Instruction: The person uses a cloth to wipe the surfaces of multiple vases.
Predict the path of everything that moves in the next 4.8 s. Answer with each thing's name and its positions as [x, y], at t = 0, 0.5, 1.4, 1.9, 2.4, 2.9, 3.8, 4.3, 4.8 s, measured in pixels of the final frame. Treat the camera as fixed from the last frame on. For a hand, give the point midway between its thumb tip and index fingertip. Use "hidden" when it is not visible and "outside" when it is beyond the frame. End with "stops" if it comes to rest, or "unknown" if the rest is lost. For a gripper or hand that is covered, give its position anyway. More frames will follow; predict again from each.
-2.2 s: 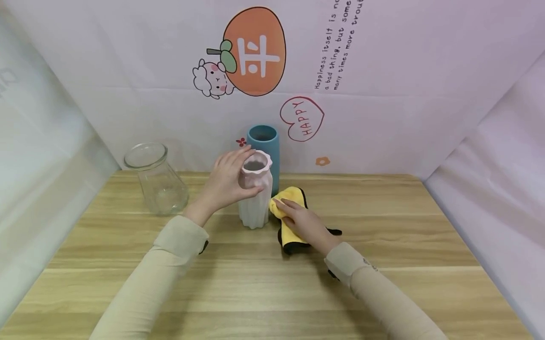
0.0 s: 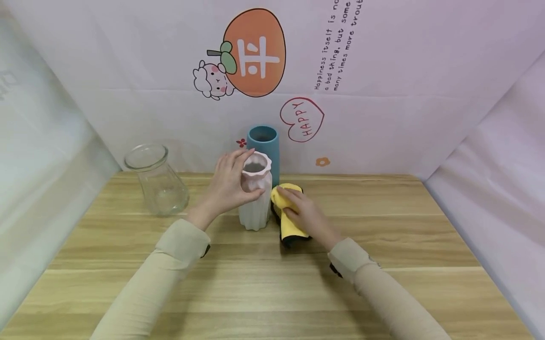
yellow cloth with black edging: [291, 213] [285, 198] [292, 221] [288, 206] [286, 199] [288, 215] [287, 203] [282, 198] [281, 198]
right hand: [285, 198] [281, 183] [280, 213] [285, 188] [281, 181] [281, 201] [283, 186] [278, 180] [278, 186]

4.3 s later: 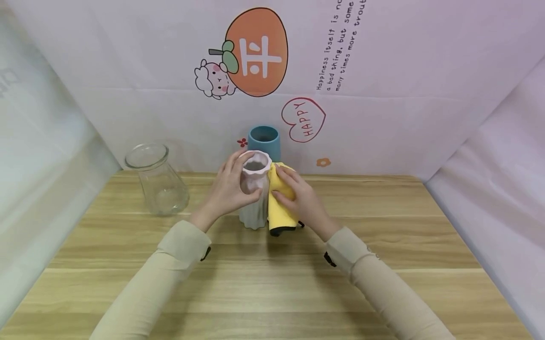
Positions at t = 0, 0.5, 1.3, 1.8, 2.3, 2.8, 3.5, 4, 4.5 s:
yellow cloth with black edging: [283, 198] [282, 199] [294, 216] [287, 195] [285, 200] [292, 214] [287, 198] [290, 202] [298, 216]
right hand: [280, 180] [279, 186] [285, 209] [287, 177] [282, 183] [284, 202] [285, 182] [286, 190] [288, 210]

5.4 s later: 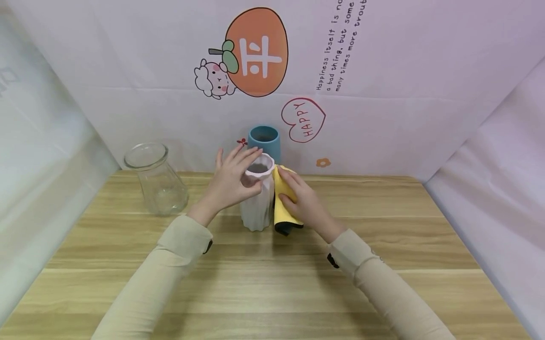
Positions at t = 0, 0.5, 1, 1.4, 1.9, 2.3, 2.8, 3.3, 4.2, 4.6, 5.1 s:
yellow cloth with black edging: [287, 199] [291, 214] [287, 207] [285, 198] [284, 203] [293, 215] [288, 208] [284, 201] [294, 217] [290, 211] [284, 196]
right hand: [284, 182] [285, 197] [285, 190] [282, 181] [282, 190] [284, 204] [285, 194] [282, 184] [284, 205] [285, 197] [283, 180]

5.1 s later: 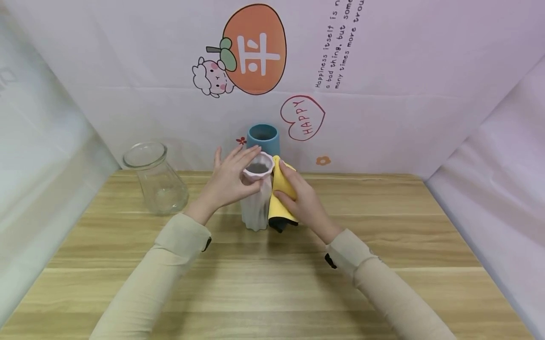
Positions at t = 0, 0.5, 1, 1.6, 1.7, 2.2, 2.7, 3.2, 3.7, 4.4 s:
yellow cloth with black edging: [284, 195] [286, 210] [290, 214] [283, 196] [281, 198] [285, 207] [292, 212] [282, 195] [280, 198] [291, 215]
right hand: [282, 178] [280, 195] [282, 199] [281, 179] [280, 179] [281, 195] [284, 202] [281, 179] [277, 186] [283, 205]

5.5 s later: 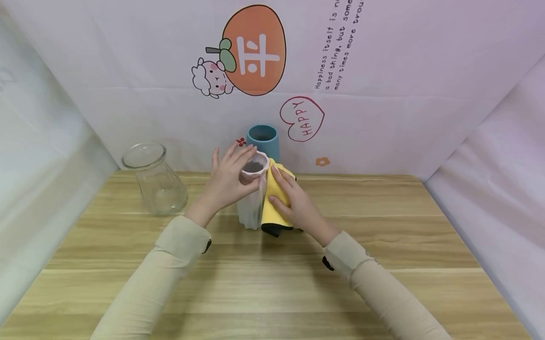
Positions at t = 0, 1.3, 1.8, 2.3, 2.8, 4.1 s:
yellow cloth with black edging: [278, 197] [278, 194] [278, 197] [285, 217] [285, 212] [285, 216]
right hand: [276, 182] [278, 178] [276, 181] [278, 202] [281, 195] [276, 201]

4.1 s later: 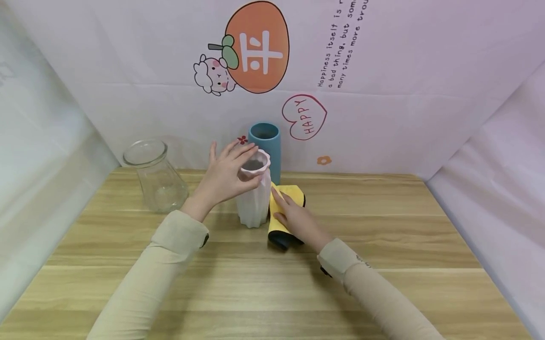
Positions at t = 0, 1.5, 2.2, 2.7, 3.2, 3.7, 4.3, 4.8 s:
yellow cloth with black edging: [286, 215] [287, 212] [285, 197] [283, 197] [290, 213] [287, 204] [281, 196] [286, 209]
right hand: [278, 200] [279, 198] [283, 182] [279, 181] [281, 199] [283, 188] [279, 181] [280, 194]

